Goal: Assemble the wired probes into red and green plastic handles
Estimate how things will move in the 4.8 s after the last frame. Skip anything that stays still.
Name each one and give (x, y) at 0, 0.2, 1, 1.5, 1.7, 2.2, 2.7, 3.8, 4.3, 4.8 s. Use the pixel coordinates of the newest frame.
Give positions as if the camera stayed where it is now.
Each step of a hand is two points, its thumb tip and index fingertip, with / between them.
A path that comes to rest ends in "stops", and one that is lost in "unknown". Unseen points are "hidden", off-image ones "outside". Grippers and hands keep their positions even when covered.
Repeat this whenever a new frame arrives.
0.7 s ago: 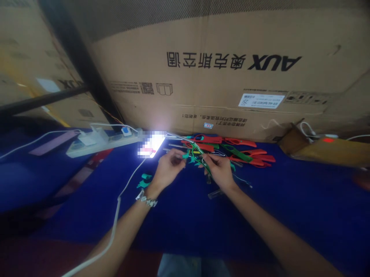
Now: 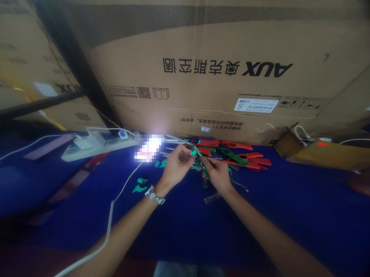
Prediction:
small teal plastic trigger: (194, 152) (196, 152) (196, 155) (195, 156) (197, 157) (197, 155) (198, 154) (194, 163) stops
left hand: (196, 157)/(191, 156) (198, 156)/(194, 155) (197, 155)/(195, 153) (195, 154)/(193, 153) (197, 154)/(195, 153) (197, 154)/(196, 152) (196, 154)/(190, 146) (195, 161)/(196, 161) (196, 161)/(197, 163) (196, 159)/(197, 160)

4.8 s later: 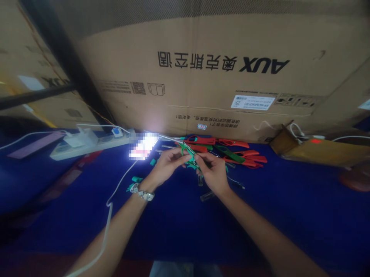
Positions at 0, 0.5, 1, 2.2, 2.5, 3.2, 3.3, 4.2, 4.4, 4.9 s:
green plastic handle with wired metal probe: (193, 155) (192, 155) (196, 153) (195, 153) (194, 155) (193, 163) (194, 163) (190, 158) stops
small teal plastic trigger: (191, 161) (192, 161) (196, 155) (195, 158) hidden hidden hidden hidden hidden hidden
left hand: (192, 157)/(193, 157) (195, 158)/(194, 160) (196, 155)/(192, 160) (197, 156)/(194, 159) (197, 157)/(194, 159) (197, 162)/(191, 163) (194, 159)/(190, 161) (181, 142)/(179, 141) stops
right hand: (195, 156)/(192, 156) (195, 157)/(192, 156) (199, 154)/(196, 154) (199, 156)/(196, 156) (195, 157)/(194, 156) (192, 157)/(190, 157) (192, 157)/(190, 158) (189, 162)/(188, 161) stops

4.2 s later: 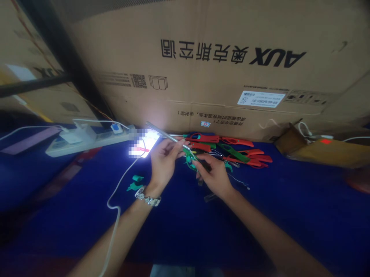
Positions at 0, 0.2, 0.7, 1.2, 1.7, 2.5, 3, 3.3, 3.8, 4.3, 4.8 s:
left hand: (185, 141)/(183, 139) (184, 141)/(182, 140) (185, 141)/(182, 140) (185, 141)/(183, 142) (190, 144)/(183, 148) (199, 157)/(197, 155) (200, 158)/(197, 156) (199, 158)/(196, 161) (199, 154)/(195, 159) stops
right hand: (193, 162)/(191, 161) (195, 161)/(191, 159) (195, 162)/(189, 151) (194, 164)/(196, 152) (194, 162)/(196, 161) (195, 161)/(204, 157) (195, 162)/(199, 164) (197, 159)/(197, 162) (199, 155)/(200, 160) (200, 156)/(201, 159) (199, 154)/(201, 157)

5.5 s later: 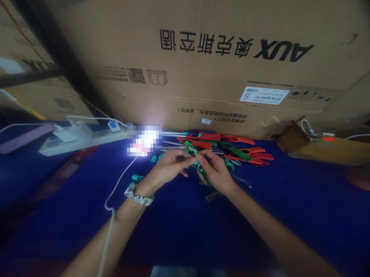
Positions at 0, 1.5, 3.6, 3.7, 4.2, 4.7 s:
left hand: (201, 160)/(194, 164) (204, 158)/(200, 159) (202, 154)/(203, 156) (199, 151)/(199, 153) (200, 158)/(198, 158) (198, 159)/(197, 157)
right hand: (196, 156)/(197, 159) (199, 154)/(197, 154) (194, 160)/(196, 151) (196, 159)/(195, 155) (197, 157)/(198, 160) (201, 163)/(203, 158)

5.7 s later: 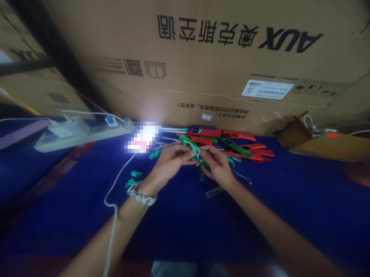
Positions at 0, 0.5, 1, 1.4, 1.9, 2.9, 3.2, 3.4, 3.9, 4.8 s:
green plastic handle with wired metal probe: (196, 152) (194, 151) (202, 169) (204, 170) (202, 166) (202, 160) (200, 158) (200, 158) (198, 160) (196, 162)
left hand: (200, 152)/(197, 153) (201, 154)/(196, 154) (203, 164)/(200, 162) (204, 168)/(199, 167) (202, 165)/(198, 165) (200, 158)/(197, 157) (200, 158)/(197, 158) (200, 158)/(197, 157) (192, 142)/(187, 149) (190, 142)/(190, 149)
right hand: (201, 150)/(198, 152) (198, 150)/(197, 155) (190, 148)/(191, 145) (177, 150)/(184, 151) (197, 130)/(197, 130) (196, 154)/(192, 147) (196, 154)/(191, 144) (196, 155)/(191, 144) (193, 154)/(190, 148) (191, 156)/(197, 145)

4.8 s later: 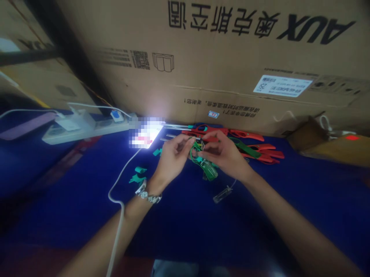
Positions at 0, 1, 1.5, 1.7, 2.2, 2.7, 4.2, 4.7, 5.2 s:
green plastic handle with wired metal probe: (202, 160) (196, 162) (192, 162) (191, 163) (193, 165) (191, 166) (185, 167) (186, 172) (192, 162)
small teal plastic trigger: hidden (194, 156) (192, 156) (191, 156) hidden hidden (186, 161) (186, 166) (190, 158)
left hand: (196, 139)/(196, 147) (200, 143)/(194, 143) (202, 144)/(201, 142) (198, 143)/(201, 144) (205, 154)/(206, 147) (204, 155)/(202, 147) (199, 143)/(196, 150) (199, 142)/(203, 148) (191, 137)/(190, 139)
right hand: (197, 154)/(204, 143) (194, 136)/(192, 138) (201, 135)/(201, 131) (198, 134)/(200, 132) (199, 134)/(198, 132) (195, 135)/(203, 132) (194, 137)/(193, 135) (195, 139)/(191, 139) (209, 146)/(207, 147)

